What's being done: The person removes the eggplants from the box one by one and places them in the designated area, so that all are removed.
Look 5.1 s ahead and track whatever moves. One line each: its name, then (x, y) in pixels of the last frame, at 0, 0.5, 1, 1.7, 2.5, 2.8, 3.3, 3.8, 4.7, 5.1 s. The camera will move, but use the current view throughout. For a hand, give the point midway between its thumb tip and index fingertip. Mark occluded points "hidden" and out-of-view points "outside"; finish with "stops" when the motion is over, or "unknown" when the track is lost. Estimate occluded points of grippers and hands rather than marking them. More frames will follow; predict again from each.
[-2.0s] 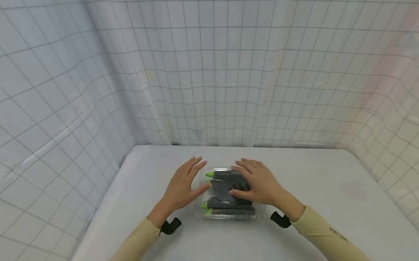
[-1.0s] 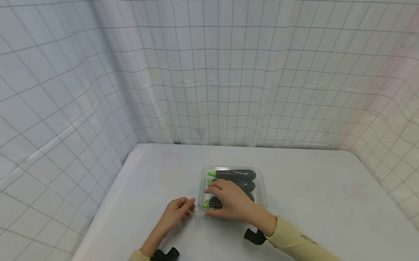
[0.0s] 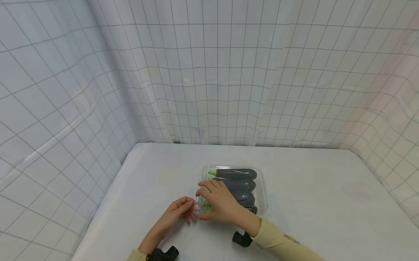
right hand: (191, 207) (189, 206) (191, 208) (192, 206) (191, 204) (192, 205) (191, 207) (196, 206) (220, 204) (234, 205)

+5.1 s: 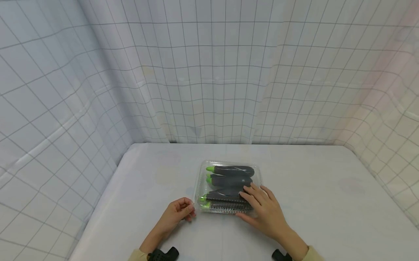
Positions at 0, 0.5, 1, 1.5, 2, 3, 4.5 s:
left hand: (188, 207) (188, 207) (188, 207) (188, 208) (188, 208) (203, 211) (206, 211)
right hand: (231, 203) (245, 203) (247, 204) (247, 203) (248, 202) (254, 215) (255, 203)

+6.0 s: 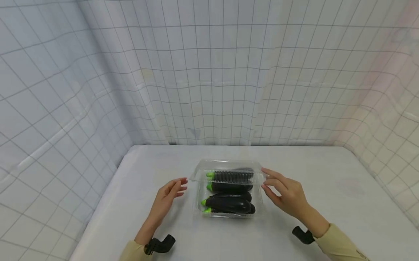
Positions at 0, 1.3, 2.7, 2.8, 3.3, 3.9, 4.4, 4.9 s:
left hand: (178, 181) (191, 162) (195, 159) (195, 159) (195, 159) (190, 165) (193, 175) (194, 179)
right hand: (257, 185) (255, 163) (248, 163) (248, 163) (248, 162) (249, 160) (243, 160) (233, 169)

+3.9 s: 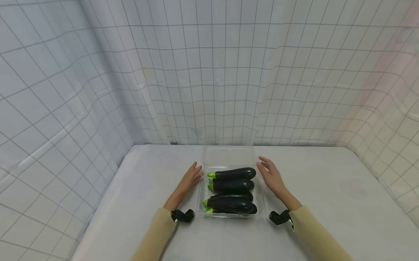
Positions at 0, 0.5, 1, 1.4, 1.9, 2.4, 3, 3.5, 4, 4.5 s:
slim dark purple eggplant: (233, 174) (233, 174) (233, 174) (232, 174) (233, 174) (234, 170) (241, 162) (255, 156) (269, 159) (274, 167)
left hand: (191, 165) (194, 175) (195, 179) stops
right hand: (251, 160) (245, 160) (234, 170) (234, 172) (233, 174) (234, 170) (239, 164) (252, 160) (266, 162) (269, 170)

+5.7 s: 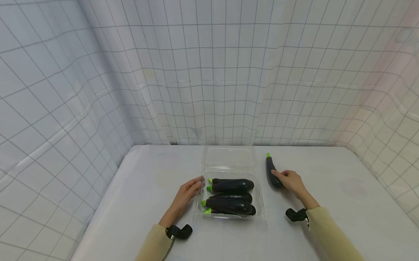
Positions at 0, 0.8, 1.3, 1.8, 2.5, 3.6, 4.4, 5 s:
slim dark purple eggplant: (273, 172) (273, 172) (274, 173) (275, 173) (279, 174) stops
right hand: (269, 174) (270, 174) (271, 174) (271, 174) (274, 175) (277, 165) (236, 172) (229, 181)

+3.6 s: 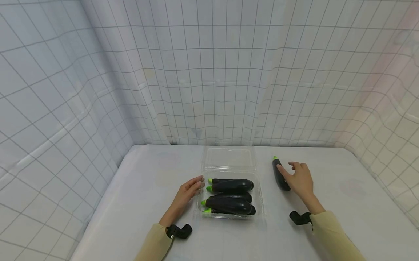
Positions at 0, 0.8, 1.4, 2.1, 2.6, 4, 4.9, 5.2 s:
plump dark purple eggplant: (230, 186) (230, 186) (230, 186) (230, 186) (230, 185) (232, 172) (249, 158) (256, 154)
right hand: (277, 165) (236, 171) (229, 181) (226, 185) (227, 185) (231, 176) (247, 162) (253, 159)

